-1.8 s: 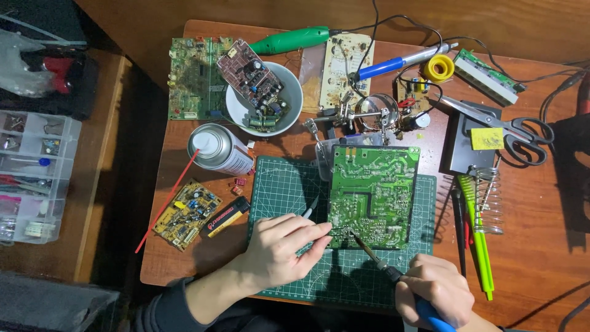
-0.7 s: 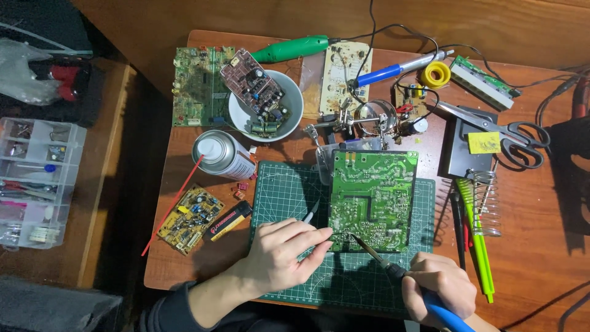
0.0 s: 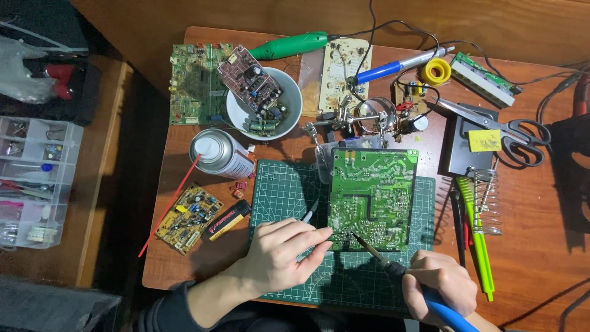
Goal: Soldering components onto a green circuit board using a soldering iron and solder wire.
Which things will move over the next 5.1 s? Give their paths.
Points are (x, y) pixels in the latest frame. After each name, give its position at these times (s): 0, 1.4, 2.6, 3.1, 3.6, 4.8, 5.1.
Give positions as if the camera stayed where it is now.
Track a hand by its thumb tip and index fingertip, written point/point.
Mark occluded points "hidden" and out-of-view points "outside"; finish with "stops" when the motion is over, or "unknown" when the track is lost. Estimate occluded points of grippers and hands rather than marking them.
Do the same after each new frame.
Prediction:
blue-handled soldering iron: (407, 279) (406, 279) (401, 282) stops
right hand: (403, 273)/(408, 286) (403, 274)/(408, 287) (401, 275)/(401, 290) (394, 281)/(397, 292) stops

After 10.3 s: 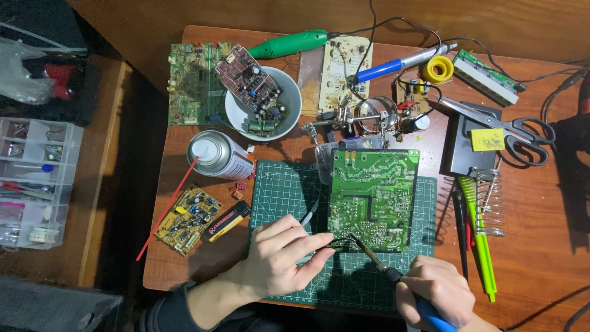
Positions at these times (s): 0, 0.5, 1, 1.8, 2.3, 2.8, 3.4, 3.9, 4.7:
blue-handled soldering iron: (402, 282) (403, 283) (402, 282) (404, 282) (408, 285) (408, 284) (419, 285) (439, 303) (437, 301)
short dark piece of solder wire: (340, 239) (340, 238) (340, 238) (340, 239) (340, 238) (341, 238) (341, 237) (350, 263) (351, 265)
left hand: (332, 250)/(329, 237) (332, 249)/(329, 238) (333, 250)/(329, 238) (332, 250)/(329, 238) (332, 249)/(330, 238) (333, 249)/(331, 238) (331, 246)/(330, 235) (335, 258)/(329, 265) (333, 262)/(328, 269)
right hand: (398, 279)/(401, 292) (400, 280)/(401, 292) (398, 277)/(401, 293) (400, 280)/(403, 292) (408, 275)/(410, 298) (403, 278)/(409, 295) (417, 283)/(420, 295) (450, 308)/(446, 305) (443, 302)/(444, 303)

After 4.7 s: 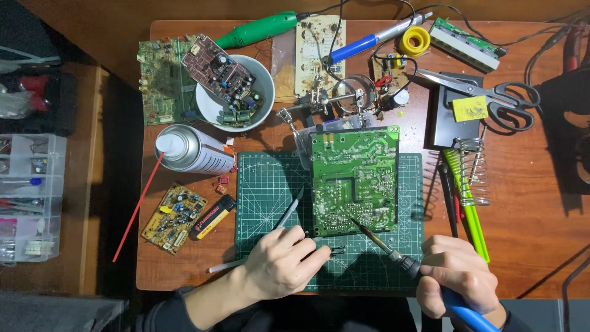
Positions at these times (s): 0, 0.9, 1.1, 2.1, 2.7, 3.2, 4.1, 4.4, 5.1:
blue-handled soldering iron: (422, 275) (422, 273) (420, 272) (419, 271) (419, 272) (418, 271) (406, 269) stops
short dark piece of solder wire: (336, 248) (331, 229) (330, 226) (330, 239) (335, 251) (327, 240) (326, 227) stops
left hand: (318, 246)/(315, 254) (322, 234)/(317, 229) (320, 228)/(316, 224) (324, 252)/(319, 242) (327, 256)/(324, 252) (322, 249)/(316, 244) (318, 232)/(313, 226) stops
right hand: (427, 276)/(429, 277) (426, 273)/(424, 273) (423, 271)/(423, 271) (423, 264)/(421, 271) (420, 270)/(419, 276) (419, 268)/(417, 273) (398, 260)/(404, 273) (392, 256)/(396, 273) (393, 257)/(398, 269)

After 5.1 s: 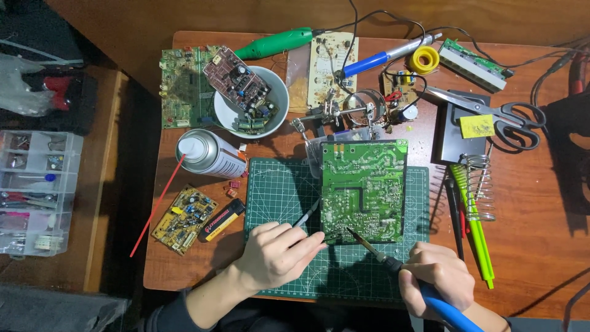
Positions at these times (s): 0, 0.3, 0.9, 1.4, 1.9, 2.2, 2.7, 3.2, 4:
left hand: (326, 243)/(321, 236) (326, 242)/(320, 236) (325, 239)/(320, 233) (325, 238)/(322, 232) (324, 240)/(320, 233) (315, 239)/(314, 236) stops

